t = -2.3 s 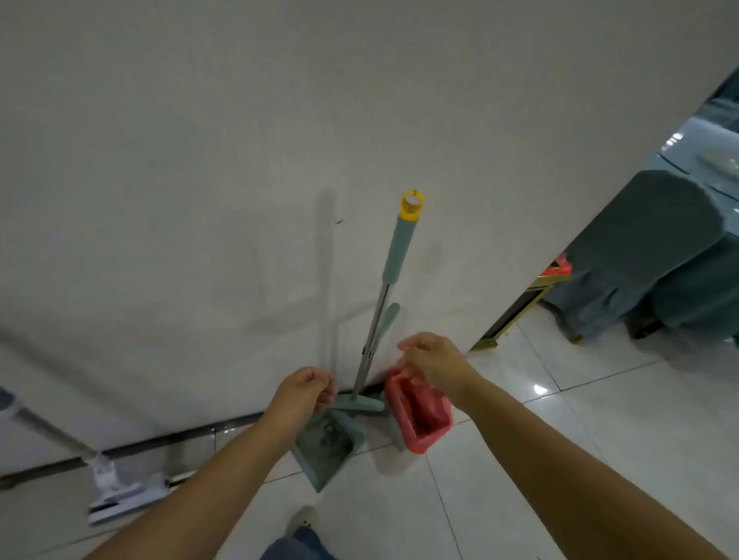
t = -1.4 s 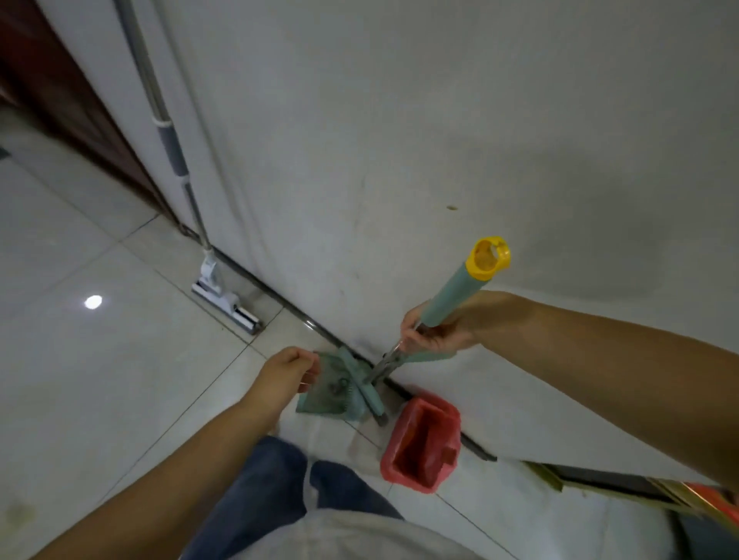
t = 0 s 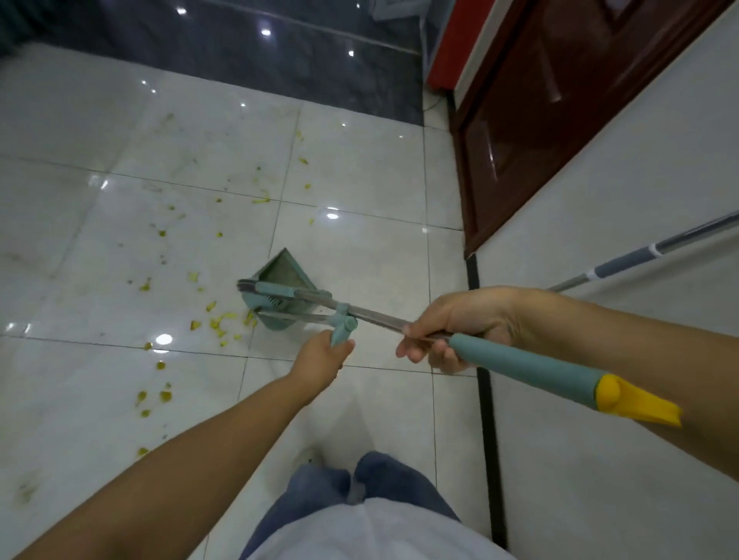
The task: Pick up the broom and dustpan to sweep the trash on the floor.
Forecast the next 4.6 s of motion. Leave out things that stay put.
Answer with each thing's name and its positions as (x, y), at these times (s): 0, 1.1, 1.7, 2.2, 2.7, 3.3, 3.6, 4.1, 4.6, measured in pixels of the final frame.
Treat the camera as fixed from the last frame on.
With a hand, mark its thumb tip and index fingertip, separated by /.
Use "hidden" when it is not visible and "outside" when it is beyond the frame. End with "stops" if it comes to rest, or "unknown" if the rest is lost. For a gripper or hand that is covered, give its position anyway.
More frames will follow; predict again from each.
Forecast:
teal broom with yellow tip: (381, 320) (289, 192) (208, 240) (204, 241) (252, 153) (222, 135) (218, 124) (202, 111) (239, 115)
teal long-handled dustpan: (283, 294) (173, 326) (77, 356) (95, 319) (159, 238) (161, 196) (166, 176) (164, 157) (180, 155)
left hand: (351, 338)/(345, 351) (164, 277)/(176, 291) (55, 345)/(73, 340) (93, 323)/(106, 316) (151, 237)/(166, 231) (160, 190)/(173, 190) (162, 172)/(175, 171) (166, 150)/(180, 154) (181, 145)/(192, 146)
right hand: (403, 338)/(404, 351) (316, 198)/(323, 203) (249, 237)/(255, 237) (234, 235)/(232, 226) (275, 152)/(276, 148) (251, 137)/(248, 126) (233, 129)/(233, 121) (220, 115)/(219, 108) (254, 115)/(253, 112)

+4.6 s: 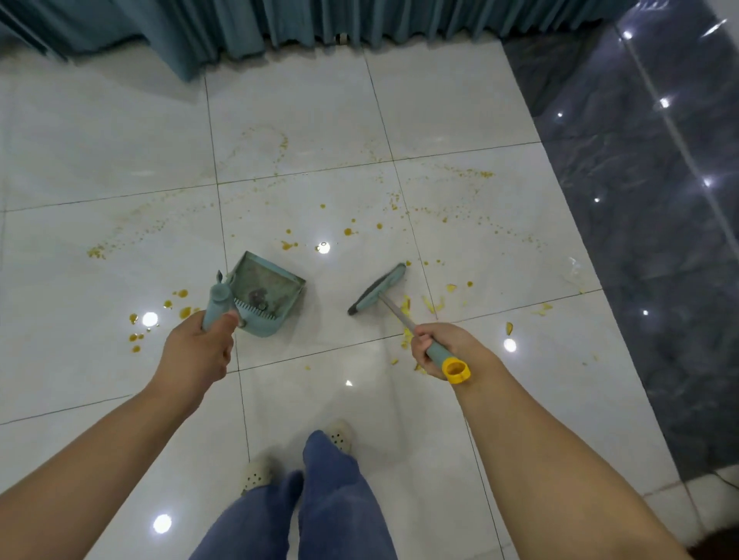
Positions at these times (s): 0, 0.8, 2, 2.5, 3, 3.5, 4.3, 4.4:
teal broom with yellow tip: (401, 316) (305, 494) (558, 440) (543, 388) (542, 346) (587, 396) outside outside
teal long-handled dustpan: (261, 296) (134, 430) (452, 429) (446, 363) (456, 334) (496, 344) outside outside
left hand: (231, 310)/(229, 329) (77, 452)/(59, 484) (402, 457)/(401, 487) (417, 388)/(408, 412) (414, 354)/(403, 374) (479, 339)/(475, 353) (716, 301)/(704, 307) (724, 300)/(711, 306)
right hand: (412, 335)/(414, 334) (328, 550)/(328, 555) (591, 479)/(592, 478) (561, 412)/(568, 418) (557, 369)/(566, 375) (607, 427)/(621, 434) outside outside

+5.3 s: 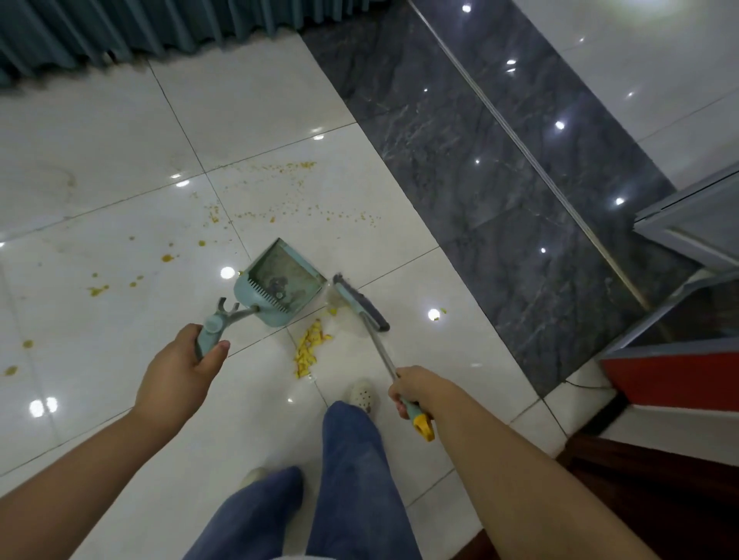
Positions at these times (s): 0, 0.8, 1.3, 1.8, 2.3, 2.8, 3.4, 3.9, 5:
teal broom with yellow tip: (382, 352) (414, 404) (484, 370) (396, 407) (263, 465) (240, 443) (281, 476) (189, 514) (224, 522)
teal long-handled dustpan: (278, 284) (210, 379) (339, 347) (267, 380) (65, 460) (34, 493) (62, 506) (68, 496) outside
pile of yellow scraps and clear wrapper: (308, 348) (308, 348) (308, 348) (308, 348) (308, 348) (135, 452) (141, 471) (109, 485) (118, 528)
left hand: (222, 339)/(208, 351) (179, 417)/(164, 429) (279, 390)/(266, 402) (208, 426)/(194, 439) (5, 508)/outside outside (11, 513)/outside (15, 490)/(3, 501) outside
right hand: (395, 396)/(391, 400) (429, 447)/(425, 432) (487, 389)/(490, 396) (406, 434)/(404, 431) (280, 498)/(273, 511) (251, 487)/(256, 478) (283, 521)/(294, 498) (197, 553)/outside outside/(248, 554)

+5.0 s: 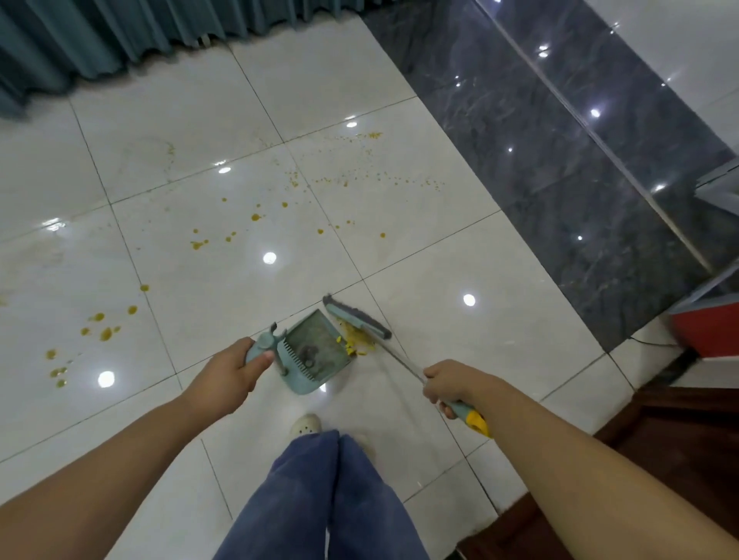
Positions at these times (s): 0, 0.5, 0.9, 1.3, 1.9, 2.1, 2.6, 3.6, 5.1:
teal broom with yellow tip: (405, 364) (419, 371) (396, 385) (411, 375) (383, 384) (379, 380) (304, 409) (249, 420) (129, 540)
teal long-handled dustpan: (309, 353) (318, 362) (315, 368) (304, 391) (288, 405) (262, 413) (204, 432) (94, 463) outside
pile of yellow scraps and clear wrapper: (353, 338) (362, 341) (330, 363) (327, 376) (296, 396) (271, 402) (217, 419) (109, 452) outside
left hand: (272, 348)/(263, 366) (273, 346)/(264, 363) (263, 357)/(254, 365) (236, 389)/(226, 411) (214, 402)/(207, 421) (186, 414)/(176, 436) (139, 440)/(128, 457) (10, 473)/outside outside
right hand: (433, 395)/(425, 390) (441, 401)/(434, 389) (429, 412)/(422, 398) (431, 401)/(426, 403) (414, 409)/(409, 389) (398, 411)/(398, 401) (340, 440)/(339, 438) (258, 453)/(268, 439) outside

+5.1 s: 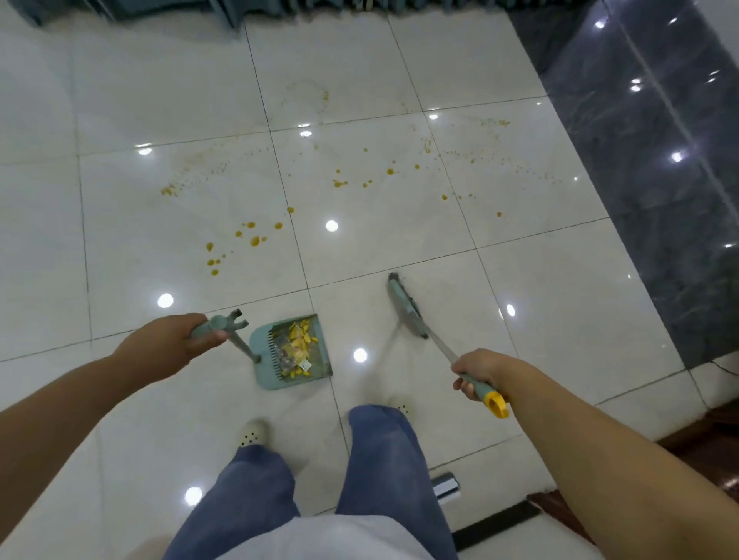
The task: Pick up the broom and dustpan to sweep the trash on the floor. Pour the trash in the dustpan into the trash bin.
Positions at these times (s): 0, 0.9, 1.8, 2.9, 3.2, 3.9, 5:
teal broom with yellow tip: (443, 348) (331, 378) (307, 375) (175, 512) outside outside outside
teal long-handled dustpan: (289, 352) (218, 378) (218, 363) (110, 365) (78, 467) outside outside
pile of yellow scraps and clear wrapper: (298, 349) (222, 375) (219, 359) (106, 364) (70, 477) outside outside
left hand: (226, 327)/(202, 347) (141, 357)/(121, 383) (150, 356)/(151, 380) (91, 337)/(70, 340) (58, 417)/(45, 420) outside outside
right hand: (455, 371)/(458, 382) (344, 408)/(340, 421) (325, 400)/(324, 407) outside outside outside outside

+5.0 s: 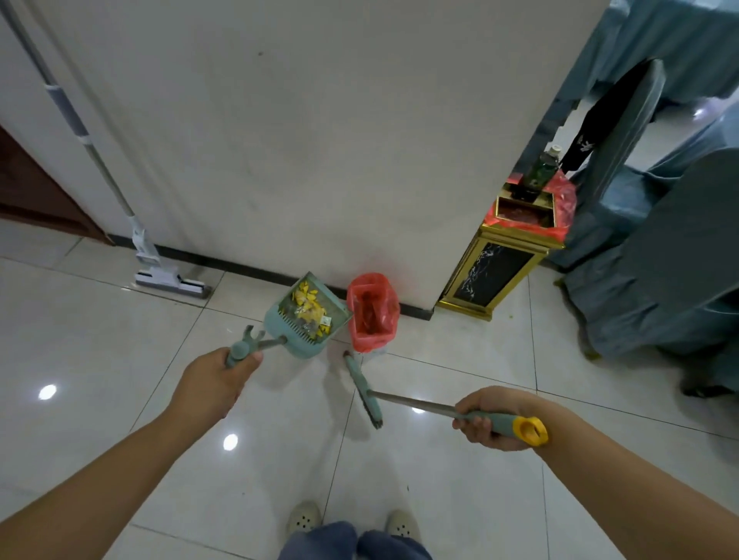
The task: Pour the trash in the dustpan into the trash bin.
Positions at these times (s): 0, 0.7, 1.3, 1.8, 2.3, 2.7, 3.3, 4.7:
teal broom with yellow tip: (425, 405) (511, 426) (530, 409) (538, 407) (514, 394) (498, 403) (453, 402) (468, 379)
teal long-handled dustpan: (305, 316) (389, 311) (410, 321) (414, 319) (413, 311) (405, 323) (341, 336) (395, 392)
pile of yellow scraps and clear wrapper: (309, 308) (362, 298) (374, 306) (383, 325) (372, 325) stops
left hand: (259, 349)/(246, 379) (376, 402)/(353, 392) (376, 438)/(365, 415) (373, 431)/(364, 410) (364, 452)/(356, 427) (353, 457)/(347, 436) (321, 470)/(295, 459) (362, 381)/(361, 403)
right hand: (459, 417)/(459, 424) (542, 440)/(542, 445) (556, 414)/(550, 422) (566, 412)/(556, 418) (538, 403)/(531, 404) (519, 406)/(514, 410) (473, 404)/(471, 406) (499, 380)/(498, 385)

